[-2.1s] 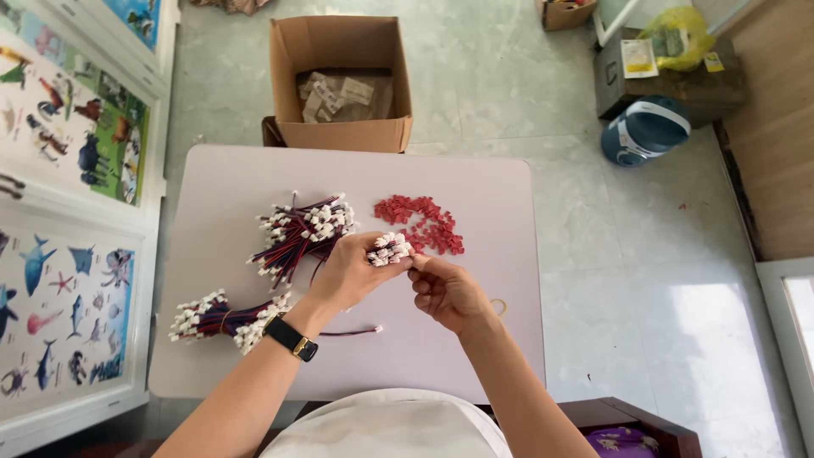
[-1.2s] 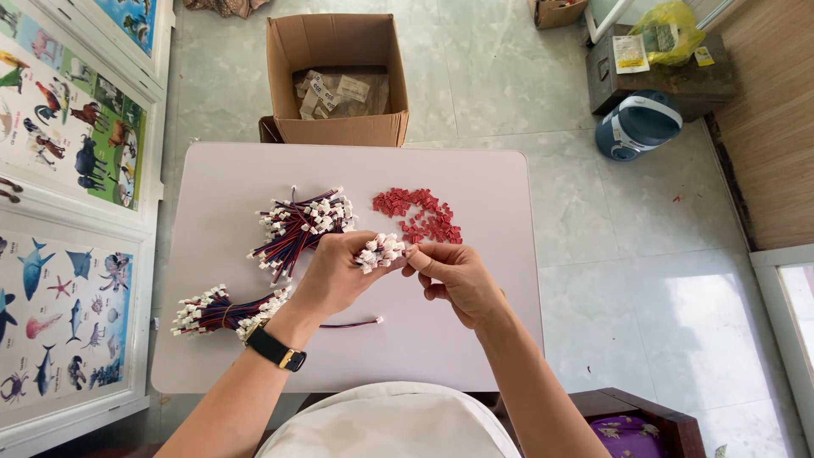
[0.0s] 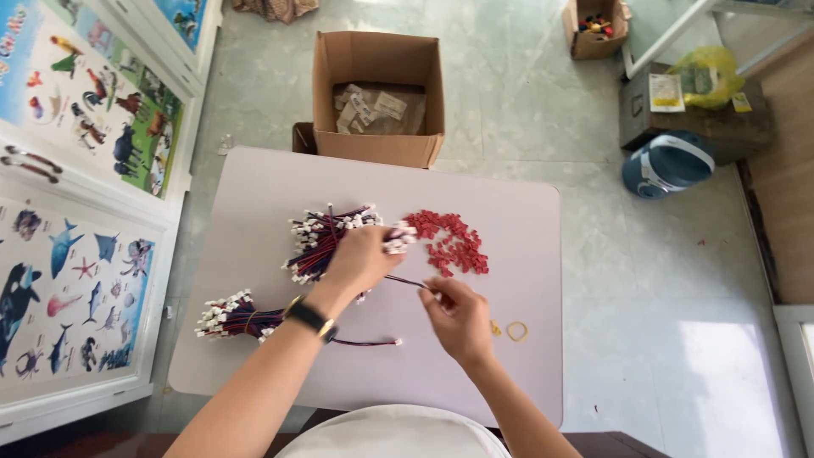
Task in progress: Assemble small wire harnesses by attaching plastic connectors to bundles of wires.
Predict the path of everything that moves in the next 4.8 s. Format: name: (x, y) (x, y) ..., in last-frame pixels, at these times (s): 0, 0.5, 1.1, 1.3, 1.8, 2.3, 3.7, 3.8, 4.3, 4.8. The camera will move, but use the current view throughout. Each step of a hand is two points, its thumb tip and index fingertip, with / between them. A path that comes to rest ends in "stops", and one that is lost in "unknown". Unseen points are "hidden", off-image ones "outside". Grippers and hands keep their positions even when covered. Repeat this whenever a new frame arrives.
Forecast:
bundle of wires with white connectors: (397, 238) (438, 242) (441, 249) (440, 254) (437, 259) (435, 274) (244, 281) (246, 268) (291, 240) (247, 248)
single red and blue wire: (407, 281) (447, 282) (457, 263) (456, 264) (457, 269) (455, 274) hidden hidden hidden hidden
left hand: (402, 255)/(397, 251) (426, 252)/(425, 245) (472, 262)/(442, 278) (469, 269)/(448, 280) (471, 276)/(446, 293) (460, 287)/(447, 296) (280, 276)/(287, 271) (287, 267)/(290, 267) (342, 234)/(320, 276) (292, 244)/(283, 262)
right hand: (422, 295)/(426, 286) (475, 288)/(473, 285) (461, 264)/(454, 262) (463, 265)/(452, 265) (461, 274)/(455, 269) (462, 277)/(452, 280) (317, 191)/(332, 196) (312, 253)/(346, 247) (331, 251)/(343, 249) (332, 242)/(343, 247)

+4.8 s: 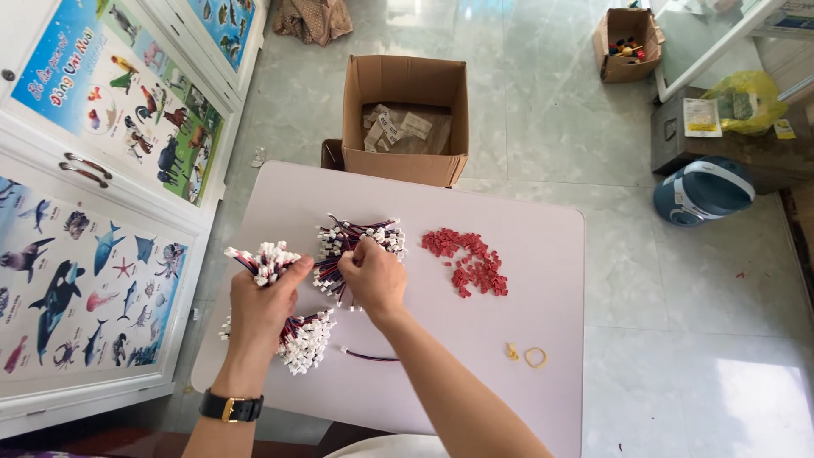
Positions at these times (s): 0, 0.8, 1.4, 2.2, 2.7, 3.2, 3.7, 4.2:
bundle of wires with white connectors: (267, 263) (438, 265) (441, 305) (441, 311) (434, 317) (397, 321) (303, 318) (437, 303)
single red and blue wire: hidden (542, 345) (498, 348) (450, 335) (454, 321) hidden hidden hidden
left hand: (309, 260)/(300, 278) (432, 283)/(429, 270) (433, 320)/(431, 306) (460, 329)/(463, 324) (447, 335)/(440, 334) (420, 327)/(409, 338) (338, 320)/(330, 347) (426, 318)/(422, 309)
right hand: (347, 259)/(358, 265) (593, 353)/(588, 342) (538, 342)/(528, 337) (466, 323)/(457, 321) (460, 321)/(454, 327) (430, 307)/(423, 319) (359, 245)/(355, 244) (497, 239)/(497, 245)

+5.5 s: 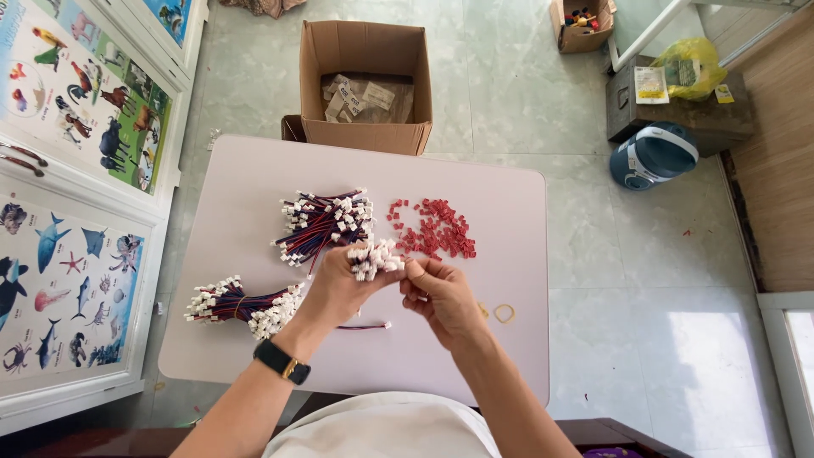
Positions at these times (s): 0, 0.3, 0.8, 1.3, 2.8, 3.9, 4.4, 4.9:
bundle of wires with white connectors: (373, 260) (334, 295) (290, 279) (408, 263) (373, 274) (324, 244) (404, 253) (403, 287)
single red and blue wire: hidden hidden hidden (478, 228) (398, 275) hidden hidden hidden
single red and blue wire: hidden hidden hidden hidden hidden (384, 286) (409, 302) (412, 292)
left hand: (407, 266)/(380, 283) (355, 308)/(346, 309) (316, 291)/(304, 301) (392, 276)/(395, 268) (391, 288)/(380, 291) (351, 259)/(341, 277) (399, 266)/(396, 258) (404, 299)/(406, 283)
right hand: (411, 261)/(402, 270) (357, 292)/(363, 303) (324, 216)/(318, 215) (500, 234)/(505, 229) (402, 270)/(398, 279) (413, 258)/(413, 246) (441, 281)/(439, 281) (416, 282)/(409, 288)

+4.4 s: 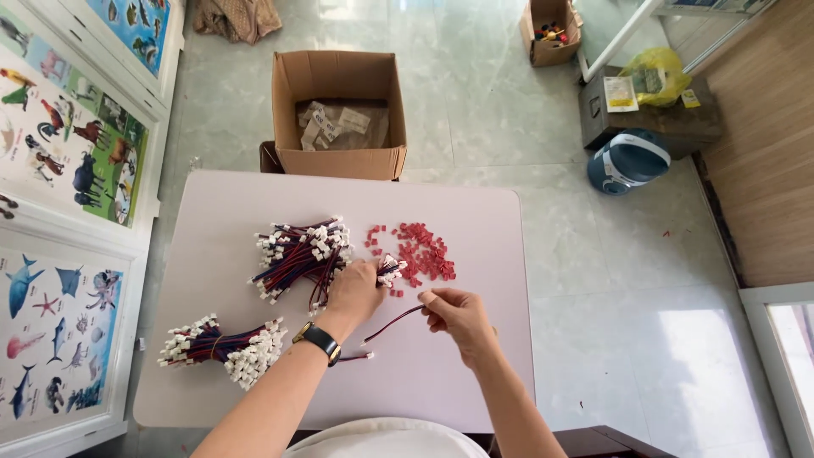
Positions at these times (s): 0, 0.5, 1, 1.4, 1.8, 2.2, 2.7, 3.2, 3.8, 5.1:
bundle of wires with white connectors: (387, 271) (384, 307) (370, 300) (360, 302) (267, 305) (291, 295) (403, 275) (392, 269) (381, 268) (220, 314)
single red and blue wire: (393, 321) (394, 311) (396, 300) hidden hidden hidden hidden hidden hidden hidden
single red and blue wire: hidden hidden hidden hidden hidden (270, 213) (455, 303) (393, 320) (407, 282) hidden
left hand: (382, 284)/(379, 276) (385, 320)/(386, 304) (387, 318)/(373, 320) (377, 313)/(367, 320) (309, 310)/(303, 322) (314, 314)/(303, 315) (398, 292)/(391, 283) (397, 287)/(396, 279) (406, 283)/(377, 298) (258, 309)/(254, 331)
right hand: (423, 298)/(422, 298) (398, 301)/(392, 308) (399, 305)/(397, 288) (390, 299)/(385, 303) (335, 269)/(338, 264) (312, 221)/(316, 216) (485, 280)/(484, 266) (417, 293)/(419, 289) (416, 280)/(410, 274) (308, 259)/(295, 245)

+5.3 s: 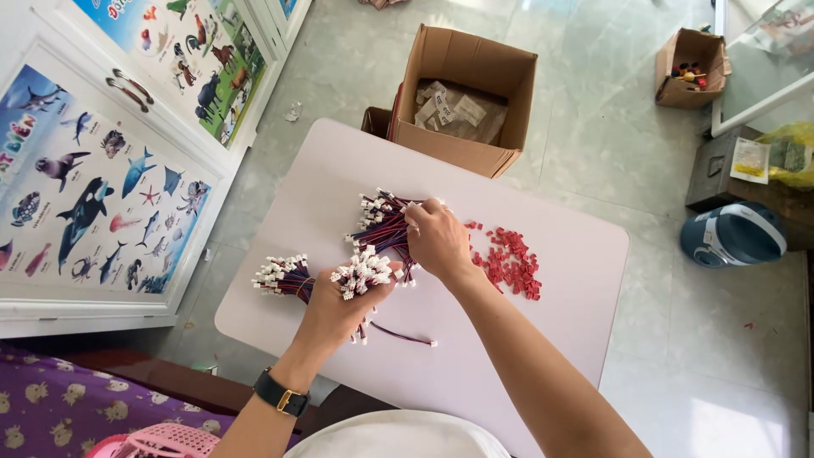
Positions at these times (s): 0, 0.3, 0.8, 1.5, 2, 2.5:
bundle of wires with white connectors: (362, 272) (410, 272) (493, 275) (505, 263) (513, 268) (514, 281)
single red and blue wire: hidden hidden (592, 300) (488, 309) (504, 297) (523, 301)
left hand: (399, 286)/(383, 306) (447, 284)/(418, 301) (507, 298)/(486, 301) (519, 296)/(507, 288) (529, 299)/(516, 287) (524, 308)/(509, 301)
right hand: (415, 231)/(410, 220) (438, 257)/(439, 249) (622, 325)/(625, 312) (518, 303)/(513, 299) (524, 292)/(518, 289) (532, 303)/(533, 292)

